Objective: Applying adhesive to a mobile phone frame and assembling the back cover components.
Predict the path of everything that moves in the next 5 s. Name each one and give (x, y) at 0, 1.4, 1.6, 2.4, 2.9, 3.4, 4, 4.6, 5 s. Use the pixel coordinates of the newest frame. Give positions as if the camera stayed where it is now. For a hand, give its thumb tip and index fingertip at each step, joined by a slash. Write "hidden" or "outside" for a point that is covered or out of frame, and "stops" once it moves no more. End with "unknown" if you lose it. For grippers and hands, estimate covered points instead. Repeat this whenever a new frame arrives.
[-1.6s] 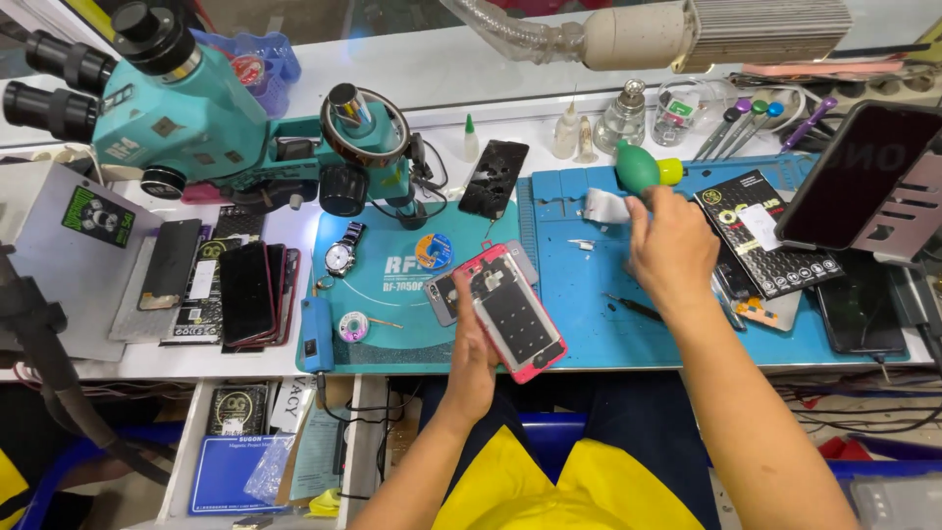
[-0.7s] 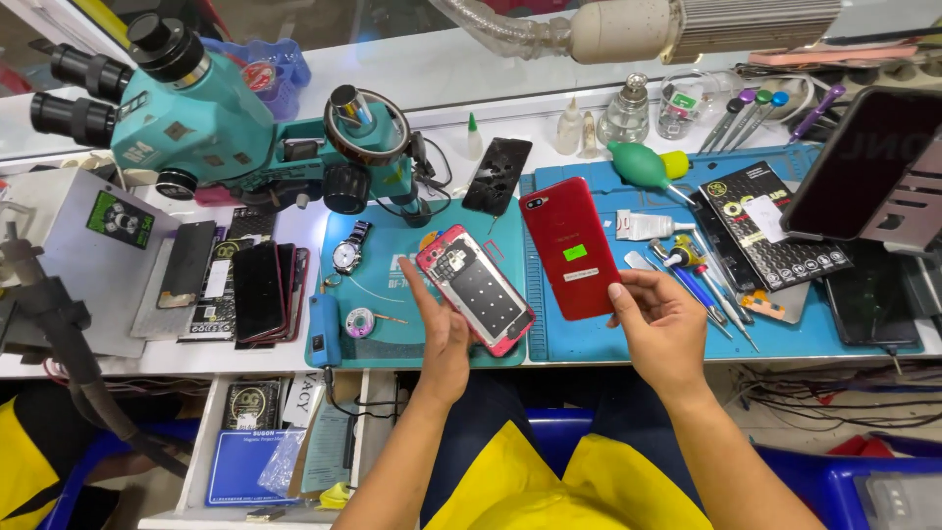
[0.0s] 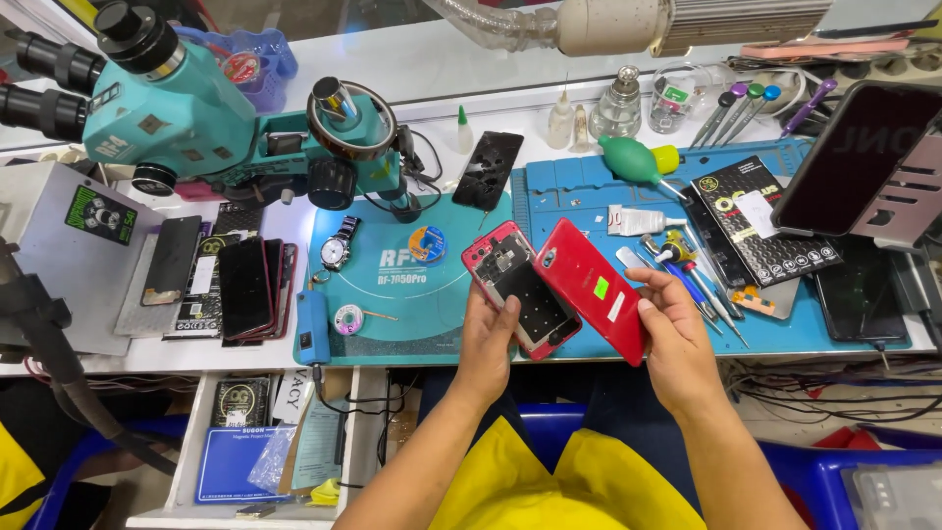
red phone body with exposed internals: (518, 290) (525, 307) (532, 306) (530, 303) (521, 309) (533, 299) (531, 298) stops
red phone back cover: (595, 289) (556, 296) (562, 284) (554, 273) (543, 280) (555, 273) stops
left hand: (512, 297)/(485, 254) (586, 320)/(570, 276) (591, 318)/(570, 276) (592, 313)/(567, 272) (588, 316)/(555, 274) (597, 309)/(565, 264) (572, 299)/(560, 259) (515, 282)/(540, 258) (523, 281)/(545, 258)
right hand: (647, 299)/(631, 274) (575, 333)/(578, 295) (593, 321)/(578, 293) (559, 317)/(571, 304) (546, 317)/(557, 307) (550, 308)/(548, 315) (555, 310)/(548, 316) (554, 314)/(539, 309) (540, 319)/(536, 307)

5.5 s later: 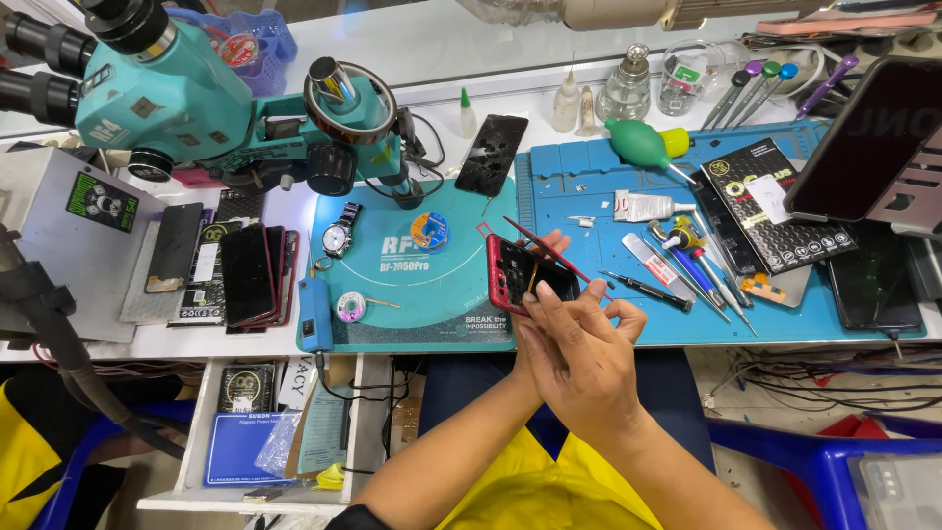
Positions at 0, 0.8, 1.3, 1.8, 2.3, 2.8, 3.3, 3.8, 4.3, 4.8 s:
left hand: (553, 278)/(555, 244) (565, 276)/(557, 243) (596, 290)/(558, 242) (584, 287)/(557, 242) (594, 324)/(559, 316) (594, 285)/(555, 250) (559, 272)/(550, 239) (606, 334)/(594, 342) (594, 279)/(584, 304) (553, 269)/(549, 240)
right hand: (532, 320)/(541, 286) (524, 326)/(538, 310) (524, 331)/(552, 301) (526, 328)/(550, 299) (581, 305)/(604, 300) (523, 328)/(548, 297) (524, 330)/(555, 294) (535, 323)/(533, 303) (528, 328)/(548, 292) (539, 326)/(539, 318)

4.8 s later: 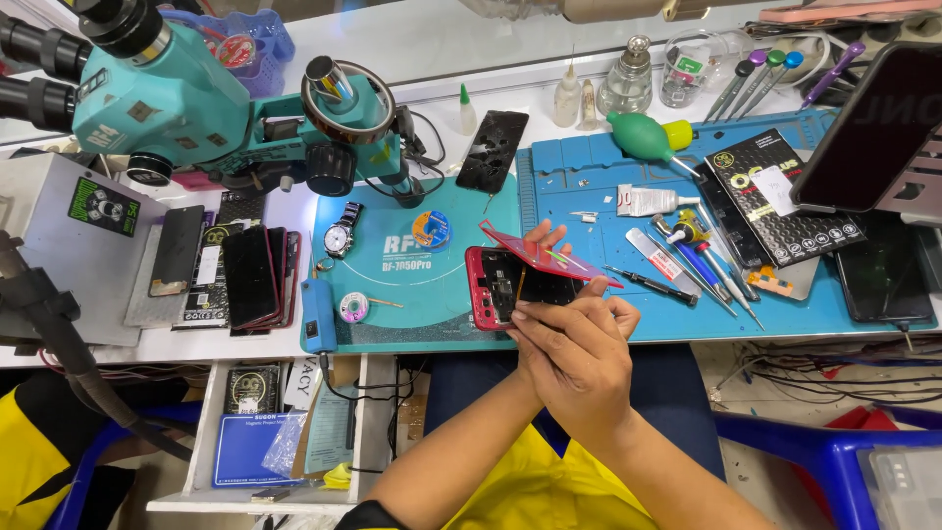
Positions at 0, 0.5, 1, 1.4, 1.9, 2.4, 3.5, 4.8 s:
red phone body with exposed internals: (518, 290) (516, 292) (504, 293) (540, 283) (531, 282) (550, 287) (547, 280) (511, 279)
red phone back cover: (549, 258) (547, 258) (543, 262) (577, 277) (560, 280) (555, 283) (548, 277) (511, 279)
left hand: (551, 264)/(547, 234) (548, 240)/(552, 254) (586, 267)/(550, 257) (598, 317)/(584, 263) (586, 310)/(581, 266) (594, 305)/(581, 258) (592, 313)/(566, 246) (517, 263)/(515, 231)
right hand: (536, 321)/(536, 313) (514, 331)/(512, 315) (488, 289)/(506, 280) (587, 329)/(593, 253) (564, 349)/(561, 286) (564, 347)/(551, 290) (558, 340)/(542, 285) (569, 312)/(562, 309)

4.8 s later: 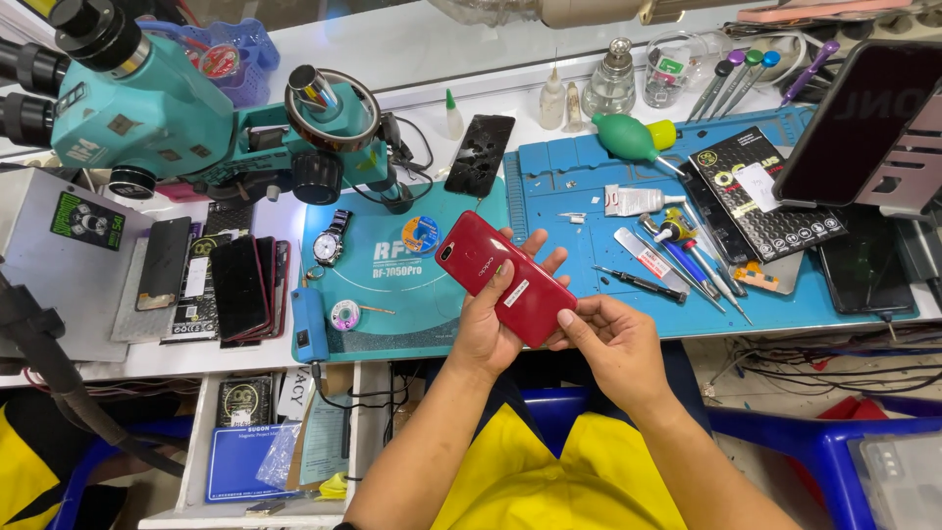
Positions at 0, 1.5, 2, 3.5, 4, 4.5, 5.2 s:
red phone body with exposed internals: (505, 280) (555, 341) (563, 357) (480, 326) (507, 331) (516, 329) (497, 331)
red phone back cover: (505, 280) (555, 341) (563, 357) (480, 326) (507, 331) (516, 329) (497, 331)
small red SIM tray: (478, 235) (478, 235) (478, 235) (554, 236) (547, 265) (549, 266) (568, 250)
left hand: (511, 264)/(508, 232) (582, 339)/(576, 310) (598, 344)/(600, 354) (470, 298)/(506, 294) (503, 303)/(527, 290) (512, 304)/(525, 291) (483, 303)/(518, 304)
right hand: (563, 312)/(557, 309) (581, 316)/(574, 307) (592, 309)/(586, 284) (550, 246)/(560, 220) (543, 265)/(562, 257) (545, 273)/(565, 276) (574, 267)/(579, 257)

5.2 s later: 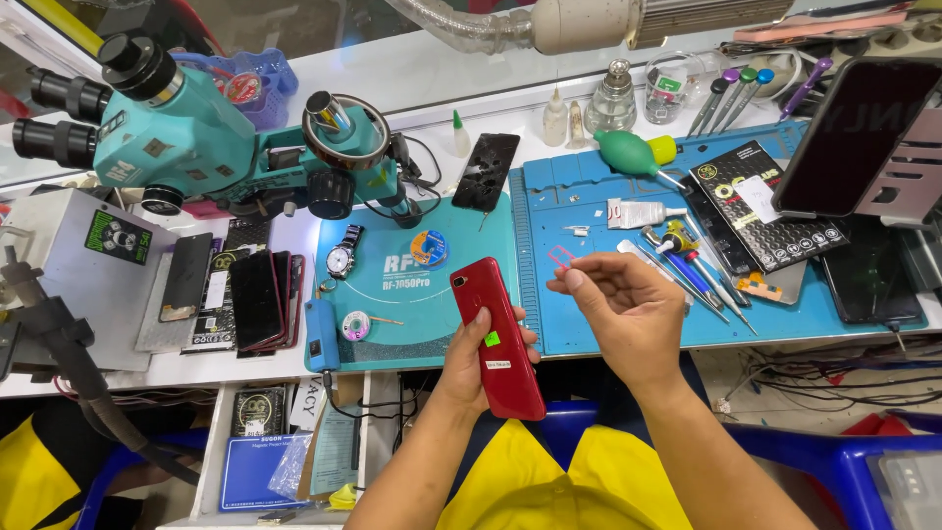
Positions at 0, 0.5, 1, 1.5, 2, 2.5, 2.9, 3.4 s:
red phone body with exposed internals: (497, 339) (503, 344) (516, 347) (516, 341) (509, 289) (565, 253) (537, 291) (567, 277)
red phone back cover: (497, 339) (503, 344) (516, 347) (516, 341) (509, 289) (565, 253) (537, 291) (567, 277)
small red SIM tray: (561, 258) (539, 286) (541, 294) (538, 289) hidden hidden hidden hidden
left hand: (483, 311)/(518, 312) (494, 311)/(527, 311) (521, 320)/(542, 312) (517, 315)/(530, 310) (501, 261)/(523, 256) (558, 280)/(587, 302) (512, 262)/(534, 245) (584, 287)/(597, 273)
right hand: (567, 274)/(572, 264) (557, 290)/(546, 279) (557, 296)/(542, 282) (539, 307)/(533, 295) (564, 318)/(540, 334) (618, 293)/(592, 303) (572, 337)/(569, 335) (617, 321)/(593, 325)

